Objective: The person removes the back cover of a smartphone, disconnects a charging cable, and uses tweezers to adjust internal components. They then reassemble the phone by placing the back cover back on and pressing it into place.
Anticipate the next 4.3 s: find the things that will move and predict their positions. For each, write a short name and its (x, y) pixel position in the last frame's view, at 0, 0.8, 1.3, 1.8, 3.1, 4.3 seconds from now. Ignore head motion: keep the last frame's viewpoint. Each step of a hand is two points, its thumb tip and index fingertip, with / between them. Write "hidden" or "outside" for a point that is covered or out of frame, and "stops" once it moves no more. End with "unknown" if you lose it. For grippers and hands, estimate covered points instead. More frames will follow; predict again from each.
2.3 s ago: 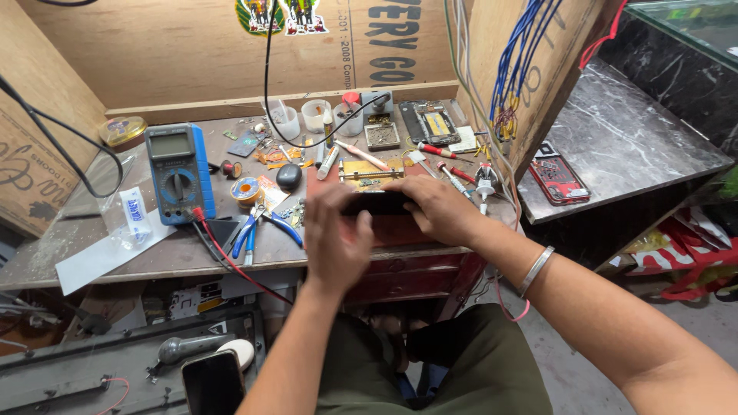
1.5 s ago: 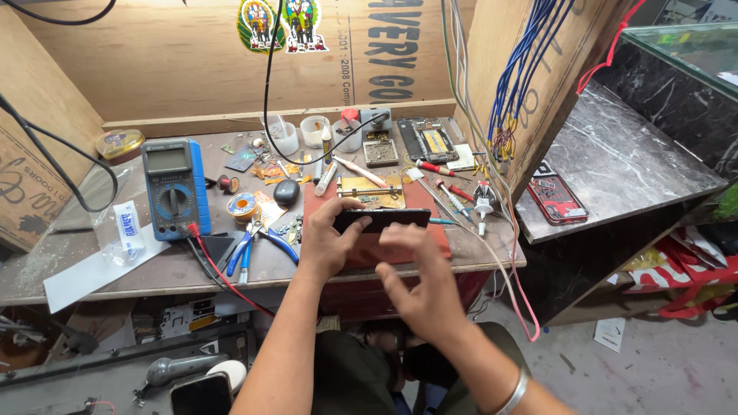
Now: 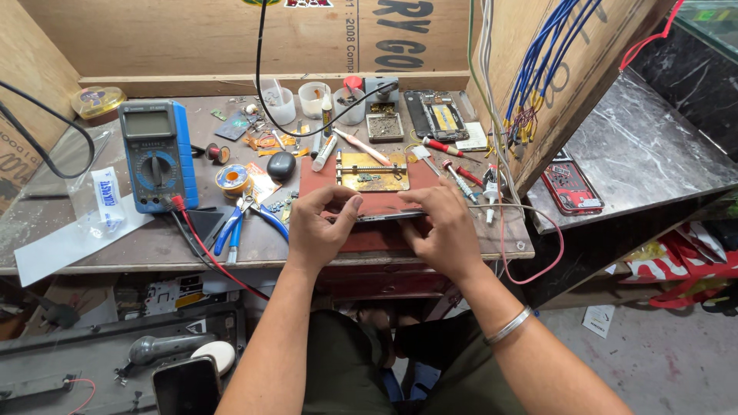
opened smartphone with black flap: (381, 216) (385, 216) (388, 216) (381, 216) (375, 219) (368, 227)
left hand: (358, 199)/(356, 199) (388, 232)/(367, 195) (381, 223)/(371, 188) (334, 200)/(338, 165) (328, 199)/(341, 180) (328, 205)/(340, 186)
right hand: (406, 224)/(405, 198) (385, 235)/(399, 198) (425, 201)/(429, 183) (424, 200)/(429, 184) (358, 252)/(358, 215) (351, 259)/(358, 214)

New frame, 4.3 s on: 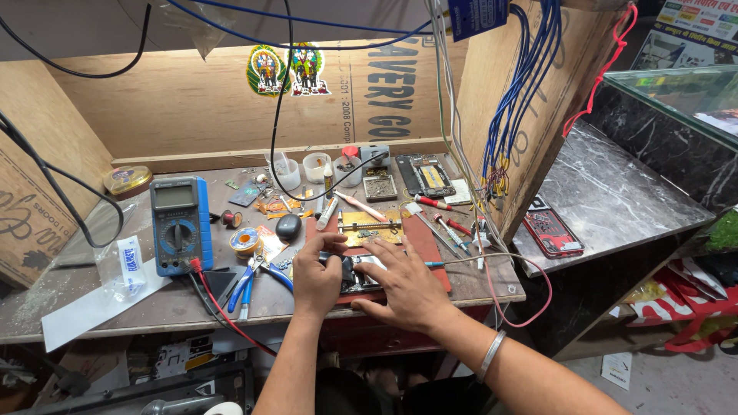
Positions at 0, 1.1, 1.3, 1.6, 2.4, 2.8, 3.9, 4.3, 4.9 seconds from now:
opened smartphone with black flap: (369, 274) (354, 270) (353, 270) (357, 270) (360, 270) (361, 271) (373, 265) stops
left hand: (331, 255)/(342, 238) (324, 251)/(335, 234) (322, 253)/(334, 235) (323, 252)/(334, 236) (326, 252)/(337, 237) (326, 252)/(336, 237) (342, 240)/(346, 231) (343, 234)/(350, 220) (343, 240)/(350, 228)
right hand: (354, 306)/(359, 263) (349, 303)/(351, 258) (348, 303)/(350, 255) (348, 298)/(354, 244) (355, 293)/(363, 237) (355, 292)/(363, 239) (367, 286)/(370, 242) stops

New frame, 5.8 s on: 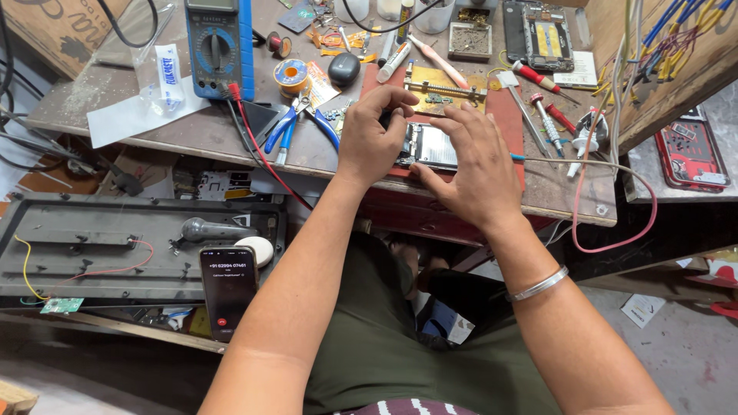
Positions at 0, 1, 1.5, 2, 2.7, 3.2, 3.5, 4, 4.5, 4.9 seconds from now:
left hand: (399, 112)/(412, 102) (393, 93)/(390, 69) (367, 182)/(355, 147) (253, 332)/(217, 251) (245, 331)/(212, 237) (248, 329)/(210, 235) (237, 303)/(195, 229) (227, 327)/(197, 236) (219, 322)/(193, 233) (209, 305)/(176, 223)

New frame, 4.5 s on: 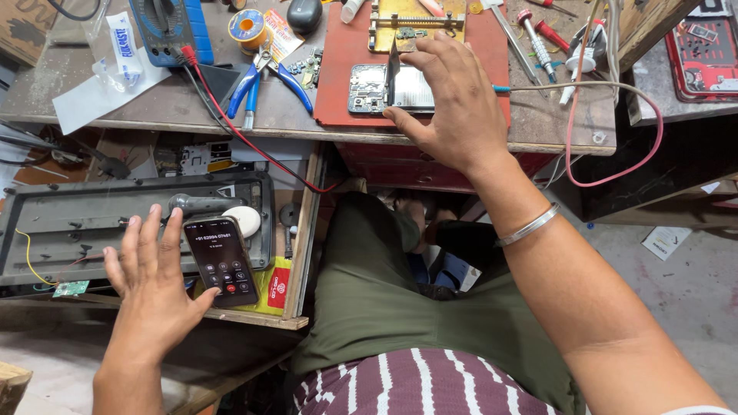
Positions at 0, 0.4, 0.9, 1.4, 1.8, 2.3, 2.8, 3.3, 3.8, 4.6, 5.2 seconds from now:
opened smartphone with black flap: (401, 90) (401, 90) (401, 90) (401, 90) (405, 96) (408, 94) (417, 100) (414, 101) (415, 102) (416, 99) (419, 97)
metal tweezers: (515, 46) (515, 46) (515, 46) (515, 46) (515, 46) (515, 46) (515, 46) (515, 46) (499, 11) (506, 32) (543, 52)
left hand: (218, 295)/(175, 212) (203, 280)/(149, 204) (385, 186)/(376, 141) (374, 60)/(366, 38) (384, 68)/(379, 49) (385, 69)/(381, 55) (383, 75)/(384, 61) stops
right hand: (390, 111)/(408, 56) (390, 112)/(408, 57) (396, 109)/(412, 54) (442, 80)/(434, 55) (437, 84)/(429, 58) (438, 84)/(433, 55) (490, 36)/(499, 8) (516, 65)/(515, 36) (506, 29)/outside (488, 26)/(493, 9) (510, 61)/(526, 45)

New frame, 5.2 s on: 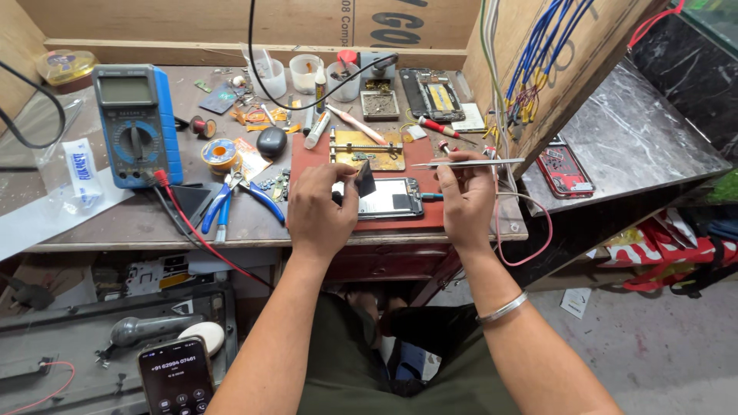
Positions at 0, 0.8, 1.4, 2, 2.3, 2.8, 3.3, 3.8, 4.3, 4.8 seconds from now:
metal tweezers: (467, 163) (466, 169) (503, 177) (461, 191) (457, 194) (475, 186) (450, 196) (439, 197) (434, 205) (430, 206)
left hand: (351, 181)/(350, 172) (356, 186)/(353, 180) (359, 189)/(354, 181) (392, 213)/(368, 181) (394, 227)/(370, 182) (394, 223)/(368, 174) (382, 201)/(368, 174) (374, 198)/(368, 181) (372, 200)/(369, 191) (366, 202)/(366, 196)
right hand: (444, 169)/(453, 157) (446, 172)/(447, 165) (473, 191)/(463, 185) (448, 203)/(446, 187) (447, 199)/(454, 182) (446, 186)/(448, 175) (449, 175)/(418, 187) (415, 201)/(406, 190) (405, 211)/(396, 196) (407, 214)/(395, 199)

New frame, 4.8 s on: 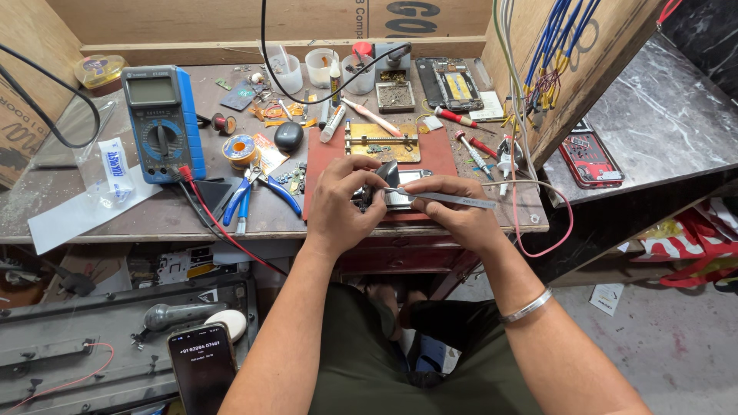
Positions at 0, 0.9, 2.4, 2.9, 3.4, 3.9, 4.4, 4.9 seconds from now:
metal tweezers: (441, 197) (447, 191) (442, 197) (444, 195) (444, 193) (443, 193) (449, 191) (461, 190)
left hand: (380, 195)/(380, 188) (383, 186)/(374, 182) (380, 191)/(378, 188) (368, 186)/(370, 184) (386, 193)/(381, 179) (385, 189)/(381, 181) (374, 181)/(371, 180) (373, 178)/(368, 183)
right hand: (421, 206)/(409, 191) (424, 199)/(417, 184) (421, 204)/(410, 190) (422, 201)/(413, 187) (420, 200)/(413, 186) (422, 198)/(415, 186) (429, 196)/(420, 183) (435, 187)/(422, 184)

